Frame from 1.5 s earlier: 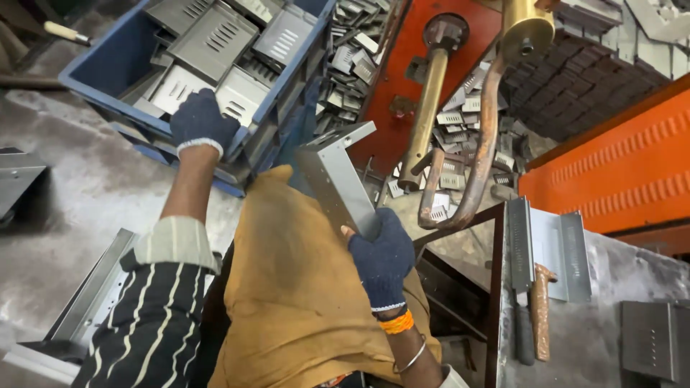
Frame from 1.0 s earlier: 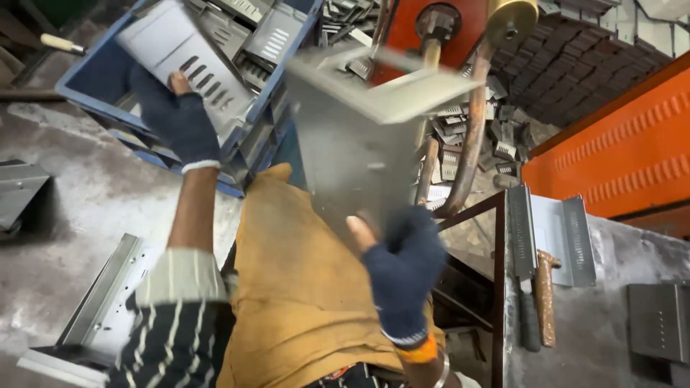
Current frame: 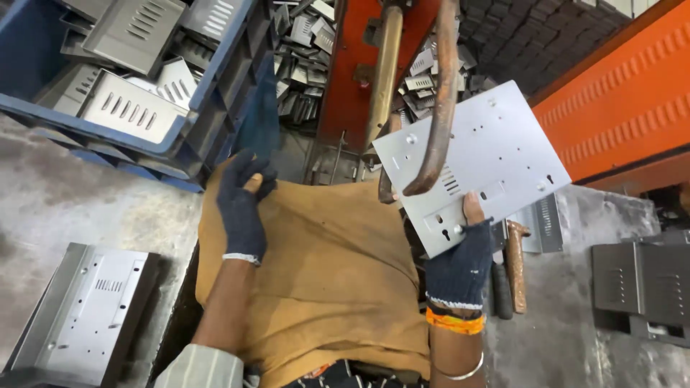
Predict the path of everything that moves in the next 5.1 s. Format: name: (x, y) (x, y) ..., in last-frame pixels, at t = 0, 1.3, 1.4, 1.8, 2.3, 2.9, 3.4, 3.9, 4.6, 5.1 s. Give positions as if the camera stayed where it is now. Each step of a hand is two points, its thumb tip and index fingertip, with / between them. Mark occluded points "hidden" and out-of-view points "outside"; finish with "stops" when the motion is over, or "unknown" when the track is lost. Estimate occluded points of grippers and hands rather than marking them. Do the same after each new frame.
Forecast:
large perforated metal chassis: (472, 167) (414, 149) (417, 150) (434, 157) (433, 171) (438, 161) (456, 143) (460, 128) (457, 122) (460, 119)
small louvered metal plate: (135, 30) (178, 31) (162, 42) (262, 173) (350, 193) (360, 173) (377, 160) (383, 142) (383, 132) (384, 130)
left hand: (257, 177)/(249, 155) (182, 49)/(161, 57) (170, 77)/(164, 93) (256, 175)/(280, 166) (332, 183)/(363, 190) (351, 191)/(360, 173) (406, 234)/(358, 145) (404, 220)/(357, 127) (401, 211)/(359, 122) (401, 207)/(362, 118)
right hand: (472, 198)/(467, 171) (429, 184)/(411, 178) (423, 190)/(412, 179) (435, 196)/(435, 174) (422, 220)/(423, 199) (429, 213)/(426, 192) (449, 190)/(446, 170) (448, 179)/(448, 157) (445, 169)/(443, 148) (445, 167)/(444, 148)

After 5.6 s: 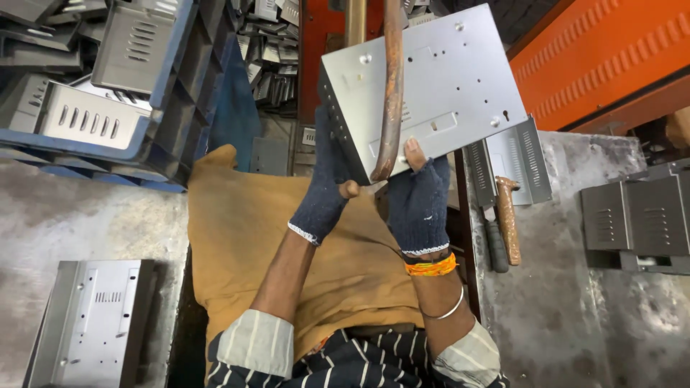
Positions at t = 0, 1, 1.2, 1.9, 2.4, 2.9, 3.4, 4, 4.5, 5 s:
large perforated metal chassis: (424, 92) (427, 110) (433, 113) (432, 112) (410, 91) (378, 80) (379, 90) (358, 89) (342, 88) (383, 173)
small louvered metal plate: (339, 124) (392, 192) (400, 197) (399, 199) hidden hidden hidden hidden hidden (335, 174)
left hand: (364, 197)/(323, 105) (351, 156)/(359, 125) (354, 161)/(365, 137) (351, 171)/(363, 148) (391, 181)/(370, 143) (393, 175)/(370, 148) (377, 185)/(334, 143) (309, 193)/(288, 147) (282, 182)/(275, 153) (344, 164)/(300, 142)
right hand: (412, 145)/(413, 133) (473, 133)/(453, 115) (472, 140)/(458, 119) (467, 141)/(465, 108) (461, 92)/(442, 87) (429, 76)/(412, 68) (432, 89)/(417, 82) (406, 112)/(397, 90) (399, 115)/(391, 102) (419, 167)/(452, 150)

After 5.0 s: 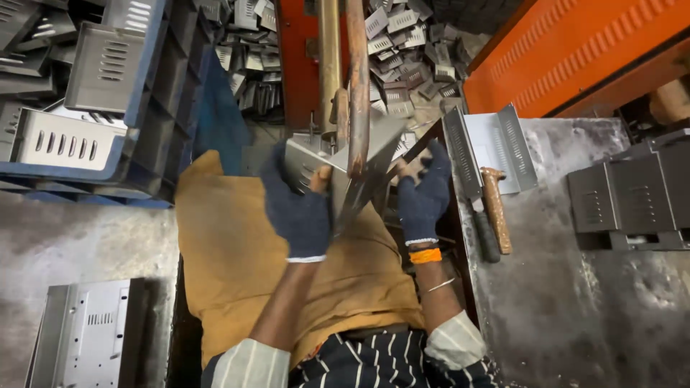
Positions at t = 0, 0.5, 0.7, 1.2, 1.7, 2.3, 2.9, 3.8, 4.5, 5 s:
large perforated metal chassis: (361, 172) (358, 196) (361, 193) (364, 187) (366, 191) (370, 184) (359, 208) (443, 154) (438, 147) (425, 136)
small louvered metal plate: (313, 178) (311, 203) (315, 205) (315, 203) (322, 210) (322, 203) (319, 189) (337, 161) (334, 166) (327, 148)
hammer with brown handle: (495, 207) (495, 206) (496, 206) (478, 226) (385, 220) (514, 200) (503, 211) stops
left hand: (321, 167)/(275, 148) (319, 170)/(295, 153) (317, 167)/(297, 161) (317, 170)/(298, 162) (323, 172)/(301, 177) (323, 167)/(305, 167) (329, 150)/(314, 131) (351, 185)/(320, 109) (347, 192)/(327, 115) (341, 172)/(333, 112)
right hand: (399, 163)/(431, 144) (500, 208)/(513, 207) (498, 216)/(507, 219) (491, 221)/(490, 206) (379, 214)/(382, 198) (507, 207)/(523, 181) (370, 157)/(371, 157) (379, 152)/(395, 162) (372, 158)/(391, 165) (367, 141)/(378, 149)

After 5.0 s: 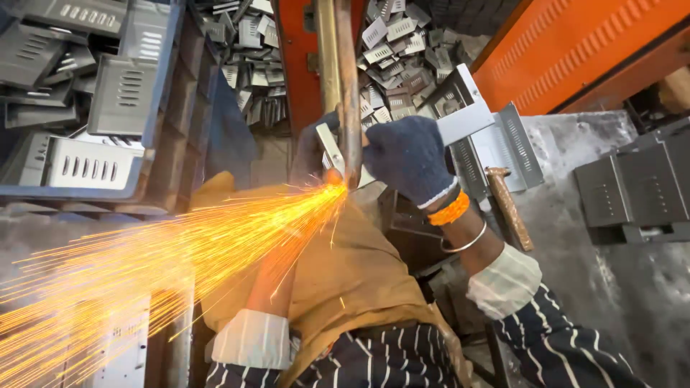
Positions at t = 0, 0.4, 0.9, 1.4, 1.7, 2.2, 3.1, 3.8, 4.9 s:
large perforated metal chassis: (420, 135) (415, 211) (302, 236) (274, 138) (275, 130) (293, 128) (542, 313) (620, 278) (564, 272)
small louvered metal plate: (330, 151) (329, 226) (374, 224) (365, 155) (367, 150) (379, 148) (626, 336) (560, 276) (526, 284)
large perforated metal chassis: (113, 339) (113, 339) (113, 339) (113, 339) (113, 339) (113, 339) hidden hidden (98, 374)
left hand: (343, 172)/(334, 118) (249, 209)/(283, 179) (315, 184)/(298, 212) (330, 132)/(301, 146) (330, 133)/(307, 141) (339, 129)/(324, 129) (554, 297)/(554, 285) (513, 257)/(512, 253) (154, 356)/(145, 352)
right hand: (366, 142)/(377, 149) (369, 194)/(391, 211) (408, 195)/(413, 166) (355, 182)/(369, 126) (359, 180)/(374, 132) (402, 156)/(386, 116) (638, 277)/(610, 302) (555, 286)/(572, 283) (226, 313)/(220, 307)

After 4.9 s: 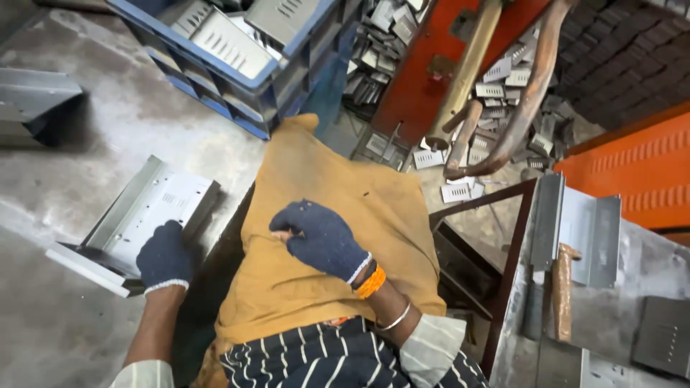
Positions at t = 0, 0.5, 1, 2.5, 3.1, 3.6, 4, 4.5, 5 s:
small louvered metal plate: (282, 13) (282, 13) (287, 2) (405, 196) (417, 180) (435, 137) (445, 117) (441, 121) (452, 206)
large perforated metal chassis: (146, 226) (212, 182) (366, 103) (525, 178) (524, 187) (554, 138) (560, 117) (570, 112) (542, 140)
left hand: (185, 239)/(180, 232) (215, 212)/(224, 168) (266, 1)/outside (401, 153)/(420, 179) (421, 146)/(442, 157) (467, 178)/(434, 110) (481, 150)/(442, 94) (472, 152)/(444, 92) (434, 140)/(445, 105)
right hand: (279, 236)/(278, 228) (250, 205)/(233, 166) (372, 173)/(406, 174) (483, 227)/(494, 209) (483, 230)/(501, 209) (515, 187)/(522, 165) (518, 162)/(533, 143) (520, 160)/(527, 140) (552, 199)/(536, 172)

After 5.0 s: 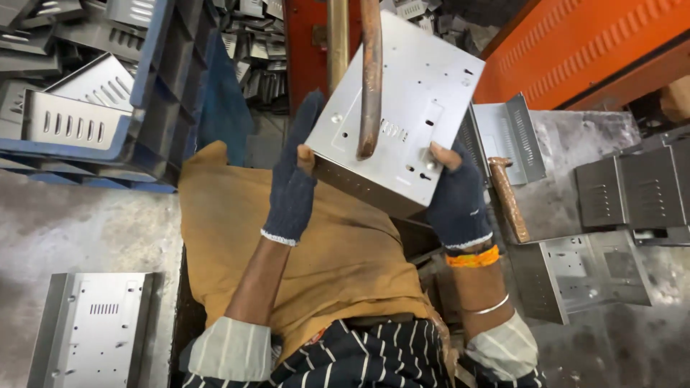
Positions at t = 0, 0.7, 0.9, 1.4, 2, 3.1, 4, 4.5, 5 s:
small louvered metal plate: (367, 189) (389, 173) (392, 174) (392, 172) hidden hidden hidden (358, 180) (314, 183)
large perforated metal chassis: (397, 110) (413, 83) (413, 81) (404, 80) (378, 63) (373, 63) (363, 68) (353, 74) (311, 83)
left hand: (307, 147)/(308, 102) (337, 144)/(350, 129) (334, 150)/(349, 130) (339, 151)/(351, 139) (386, 165)/(353, 116) (377, 162)/(343, 109) (354, 167)/(305, 112) (317, 186)/(289, 135) (258, 187)/(251, 153)
right hand: (440, 150)/(421, 127) (434, 119)/(433, 100) (434, 118)/(437, 94) (440, 108)/(435, 74) (429, 75)/(415, 53) (423, 71)/(411, 47) (412, 75)/(403, 48) (398, 101)/(386, 70) (356, 100)/(367, 70)

